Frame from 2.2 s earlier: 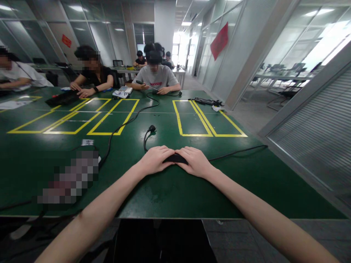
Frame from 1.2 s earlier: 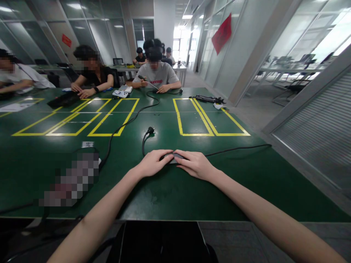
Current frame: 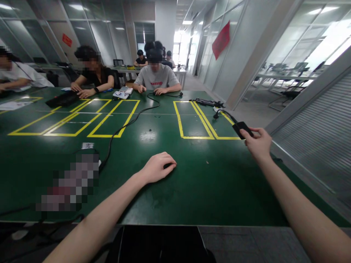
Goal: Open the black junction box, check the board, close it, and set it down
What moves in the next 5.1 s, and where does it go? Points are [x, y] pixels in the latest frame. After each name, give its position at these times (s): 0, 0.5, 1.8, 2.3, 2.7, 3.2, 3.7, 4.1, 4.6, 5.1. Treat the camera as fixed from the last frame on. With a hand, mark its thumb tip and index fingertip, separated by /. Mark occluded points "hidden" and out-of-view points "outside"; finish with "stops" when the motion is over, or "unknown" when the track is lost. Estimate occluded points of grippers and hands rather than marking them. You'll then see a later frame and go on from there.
black junction box with circuit board and cord: [243, 131] hidden [238, 140] [234, 142] [193, 153] [173, 169] [171, 167] [169, 163] [168, 165] [165, 167]
left hand: [175, 165]/[177, 168] [174, 165]/[176, 167] [174, 165]/[175, 167] [174, 165]/[175, 167] [173, 165]/[178, 156] [171, 180]/[170, 164] [168, 179]/[168, 166] [168, 170]/[168, 161] [156, 164]/[158, 163] [153, 167]/[153, 166]

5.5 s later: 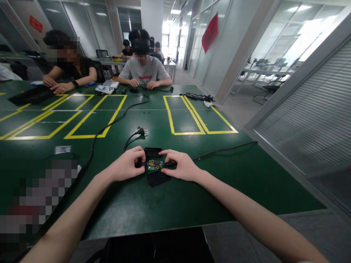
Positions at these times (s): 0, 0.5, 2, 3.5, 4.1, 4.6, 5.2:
left hand: [144, 167]/[143, 166] [145, 163]/[144, 163] [147, 163]/[149, 164] [131, 153]/[112, 141] [146, 153]/[135, 139] [146, 154]/[148, 149] [147, 160]/[151, 157]
right hand: [163, 171]/[169, 168] [163, 164]/[169, 165] [167, 163]/[166, 162] [165, 159]/[161, 156] [164, 159]/[158, 155] [165, 158]/[161, 152] [165, 159]/[161, 156]

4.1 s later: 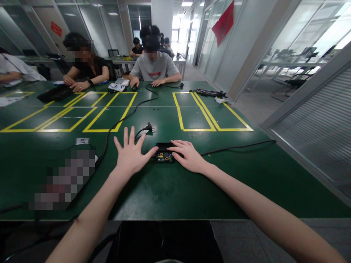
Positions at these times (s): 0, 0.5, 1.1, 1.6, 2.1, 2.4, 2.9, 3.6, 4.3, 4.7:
black junction box with circuit board and cord: [165, 156] [165, 157] [165, 157] [166, 156] [166, 159] [167, 157] [169, 158] [171, 156] [174, 155] [168, 157]
black junction box lid: [165, 147] [163, 148] [165, 152] [166, 154] hidden hidden hidden hidden hidden hidden
left hand: [155, 148]/[144, 134] [155, 148]/[157, 144] [157, 154]/[160, 151] [158, 160]/[162, 155] [160, 164]/[164, 156] [164, 162]/[166, 154] [168, 161]/[168, 156] [167, 160]/[170, 152] [164, 156]/[171, 148] [167, 163]/[169, 151]
right hand: [172, 154]/[166, 150] [173, 152]/[170, 147] [174, 154]/[170, 150] [174, 160]/[169, 154] [170, 166]/[165, 156] [169, 161]/[164, 153] [168, 163]/[167, 156] [170, 160]/[168, 154] stops

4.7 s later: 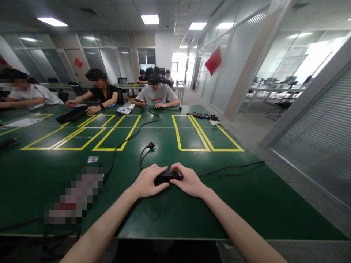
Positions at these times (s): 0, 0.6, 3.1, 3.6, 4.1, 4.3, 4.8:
black junction box with circuit board and cord: [168, 176] [168, 177] hidden hidden hidden [211, 159] [171, 182]
left hand: [167, 182]/[170, 170] [166, 178]/[168, 177] [164, 173]/[166, 176] [164, 173]/[166, 177] [165, 173]/[166, 177] [164, 173]/[167, 173] [171, 200]/[170, 176]

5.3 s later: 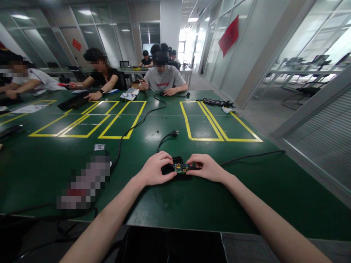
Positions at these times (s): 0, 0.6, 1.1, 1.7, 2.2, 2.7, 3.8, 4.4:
left hand: [176, 174]/[174, 169] [169, 167]/[169, 167] [167, 163]/[169, 162] [167, 167]/[169, 168] [167, 168]/[168, 169] [166, 168]/[165, 170] [169, 156]/[170, 156] [170, 156]/[170, 156]
right hand: [185, 173]/[186, 168] [184, 169]/[184, 166] [187, 163]/[187, 163] [187, 164]/[188, 167] [187, 167]/[188, 166] [189, 168]/[193, 172] [185, 158]/[185, 156] [186, 158]/[185, 152]

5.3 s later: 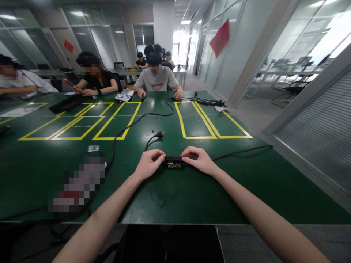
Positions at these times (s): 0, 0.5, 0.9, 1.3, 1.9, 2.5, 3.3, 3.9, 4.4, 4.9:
black junction box with circuit board and cord: [174, 164] [174, 163] [176, 165] [175, 163] [180, 164] [178, 162] [204, 138] [259, 132] [251, 137] [244, 141]
left hand: [165, 156]/[166, 159] [169, 161]/[169, 160] [174, 165]/[167, 165] [176, 167]/[168, 165] [173, 167]/[180, 158] [177, 167]/[175, 159] [172, 164]/[177, 156] stops
right hand: [181, 159]/[182, 160] [179, 165]/[176, 160] [179, 172]/[178, 163] [177, 166]/[177, 165] [181, 154]/[187, 166] [179, 166]/[178, 162] [202, 140]/[202, 136] [252, 131]/[261, 127] unknown

